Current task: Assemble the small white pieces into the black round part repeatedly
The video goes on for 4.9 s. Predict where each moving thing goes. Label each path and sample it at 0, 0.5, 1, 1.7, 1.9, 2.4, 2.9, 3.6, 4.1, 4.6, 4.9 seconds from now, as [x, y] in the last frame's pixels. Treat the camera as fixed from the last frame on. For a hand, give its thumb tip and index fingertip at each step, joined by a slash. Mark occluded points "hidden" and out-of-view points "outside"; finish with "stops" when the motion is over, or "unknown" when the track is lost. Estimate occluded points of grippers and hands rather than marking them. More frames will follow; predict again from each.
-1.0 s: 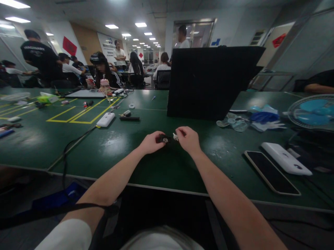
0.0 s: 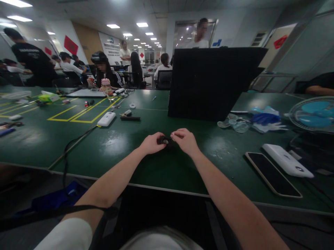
black rounded plastic shell: [163, 140] [163, 141] [163, 141] [118, 130] [110, 132] [106, 129] [133, 127] [177, 136] [155, 133] [159, 139] [158, 141]
small white round gear: [166, 142] [165, 142] [165, 142] [125, 141] [116, 140] [116, 140] [116, 140] [116, 140] [166, 148] [166, 140] [164, 141]
small white pointed piece: [173, 135] [169, 141] [170, 142] [121, 135] [122, 133] [122, 133] hidden hidden hidden hidden hidden
left hand: [165, 145]/[165, 137] [164, 146]/[165, 138] [164, 146]/[165, 138] [118, 136]/[124, 130] [111, 134]/[113, 126] [108, 132]/[103, 125] [134, 126]/[130, 123] [177, 138]/[175, 130] [155, 137]/[153, 128] [158, 143]/[159, 134] [161, 147]/[162, 138]
right hand: [172, 135]/[171, 135] [170, 139]/[170, 140] [179, 140]/[183, 146] [178, 142]/[183, 146] [178, 142]/[182, 146] [178, 142]/[182, 146] [178, 143]/[182, 146] [189, 127]/[188, 135] [167, 150]/[165, 148] [168, 141]/[166, 141] [165, 143]/[163, 144]

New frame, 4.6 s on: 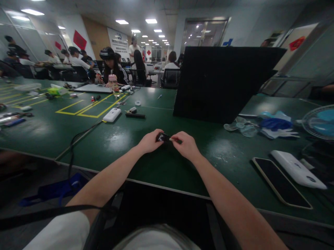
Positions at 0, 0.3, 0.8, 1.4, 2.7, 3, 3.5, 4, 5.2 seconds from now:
small white round gear: [171, 140] [169, 141] [166, 142] [167, 144] [164, 142] [165, 142] [165, 141] hidden hidden
small white pointed piece: hidden hidden hidden hidden [170, 142] [171, 142] [170, 141] [133, 132] hidden
left hand: [162, 142]/[163, 133] [165, 146]/[167, 137] [165, 146]/[166, 137] [166, 148]/[168, 138] [164, 146]/[165, 137] [164, 146]/[165, 137] [164, 145]/[164, 137] [127, 133]/[134, 128] [165, 138]/[162, 131]
right hand: [173, 140]/[170, 141] [170, 142]/[167, 143] [169, 145]/[167, 145] [168, 142]/[169, 145] [169, 143]/[169, 142] [179, 130]/[181, 145] [180, 141]/[185, 148] [180, 142]/[185, 148] [183, 133]/[188, 145]

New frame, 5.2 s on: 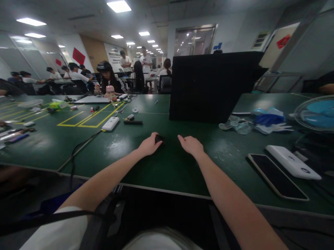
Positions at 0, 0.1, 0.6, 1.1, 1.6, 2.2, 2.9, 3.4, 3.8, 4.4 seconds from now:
black rounded plastic shell: [159, 139] [171, 144] [159, 131] [158, 142] [159, 145] [160, 145] [160, 144] [160, 145] stops
small white round gear: hidden hidden [162, 156] [166, 148] [161, 144] [163, 146] [160, 144] stops
small white pointed piece: hidden hidden [174, 155] hidden hidden hidden [171, 144] [165, 144] stops
left hand: [161, 141]/[158, 135] [171, 147]/[169, 139] [160, 134]/[158, 129] [157, 144]/[157, 136] [163, 150]/[163, 140] [163, 150]/[163, 141] [160, 147]/[160, 139] [162, 149]/[162, 141] [162, 149]/[162, 141] [158, 149]/[158, 140]
right hand: [178, 136]/[183, 147] [184, 130]/[185, 143] [175, 137]/[178, 141] [165, 148]/[166, 150] [164, 142]/[163, 144] [167, 141]/[166, 140] [174, 147]/[172, 142] [169, 143]/[168, 143] [177, 133]/[180, 142] [177, 144]/[182, 147]

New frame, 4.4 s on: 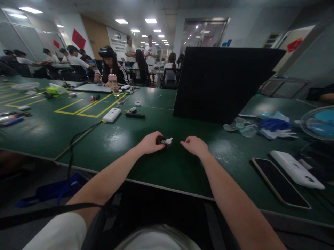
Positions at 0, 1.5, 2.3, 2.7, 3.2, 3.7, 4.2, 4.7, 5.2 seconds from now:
black rounded plastic shell: [161, 140] [180, 137] [158, 136] [160, 139] [162, 138] stops
small white pointed piece: [169, 141] hidden hidden hidden [184, 145] [183, 138] [175, 139] [169, 141] [169, 142]
left hand: [162, 145]/[162, 136] [184, 142]/[179, 134] [158, 139]/[158, 130] [163, 145]/[166, 135] [162, 141]/[161, 133] [162, 142]/[162, 133] [163, 143]/[163, 135] [165, 146]/[164, 137] [165, 146]/[164, 138]
right hand: [181, 142]/[185, 145] [184, 140]/[187, 143] [169, 142]/[167, 141] [165, 141]/[162, 141] [183, 150]/[178, 142] [181, 141]/[179, 132] [176, 136]/[176, 132] [171, 139]/[171, 140] [170, 141]/[170, 142]

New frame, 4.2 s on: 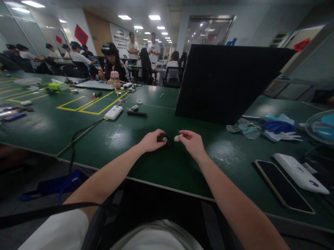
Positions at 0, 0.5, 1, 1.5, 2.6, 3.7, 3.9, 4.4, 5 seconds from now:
black rounded plastic shell: [164, 139] [164, 139] [165, 140] [164, 140] [128, 121] [187, 144] [166, 125] [166, 135] [167, 140]
small white round gear: [165, 140] [166, 140] [167, 140] [166, 141] hidden hidden [181, 148] [178, 142] [168, 140]
small white pointed piece: [177, 138] [172, 141] [172, 141] [172, 141] [139, 128] stops
left hand: [165, 143]/[165, 134] [167, 145]/[166, 136] [167, 146]/[166, 137] [166, 146]/[166, 137] [128, 124]/[130, 116] [190, 150]/[190, 139] [168, 129]/[166, 120] [165, 138]/[165, 128] [167, 142]/[168, 133]
right hand: [179, 136]/[179, 131] [174, 139]/[173, 139] [172, 140]/[173, 142] [180, 139]/[180, 140] [181, 136]/[181, 138] [202, 123]/[194, 132] [181, 137]/[182, 138] [178, 143]/[178, 142] [189, 139]/[188, 135]

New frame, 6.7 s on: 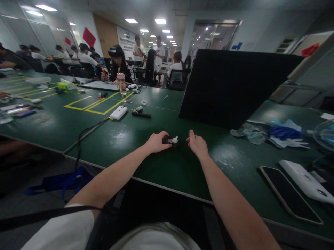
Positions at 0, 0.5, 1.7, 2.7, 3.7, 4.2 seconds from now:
black rounded plastic shell: [168, 140] [167, 139] [147, 124] hidden [170, 142] [167, 140]
small white round gear: [170, 141] [168, 140] [137, 139] [168, 154] [170, 143] [169, 141]
small white pointed piece: [175, 140] [174, 141] hidden [186, 143] [185, 142] [177, 142]
left hand: [171, 145]/[169, 136] [169, 144]/[168, 136] [149, 124]/[145, 119] unknown
right hand: [190, 130]/[187, 142] [184, 134]/[185, 145] [182, 135]/[185, 146] [166, 157]/[166, 150] [183, 142]/[186, 140] [177, 143]/[175, 142]

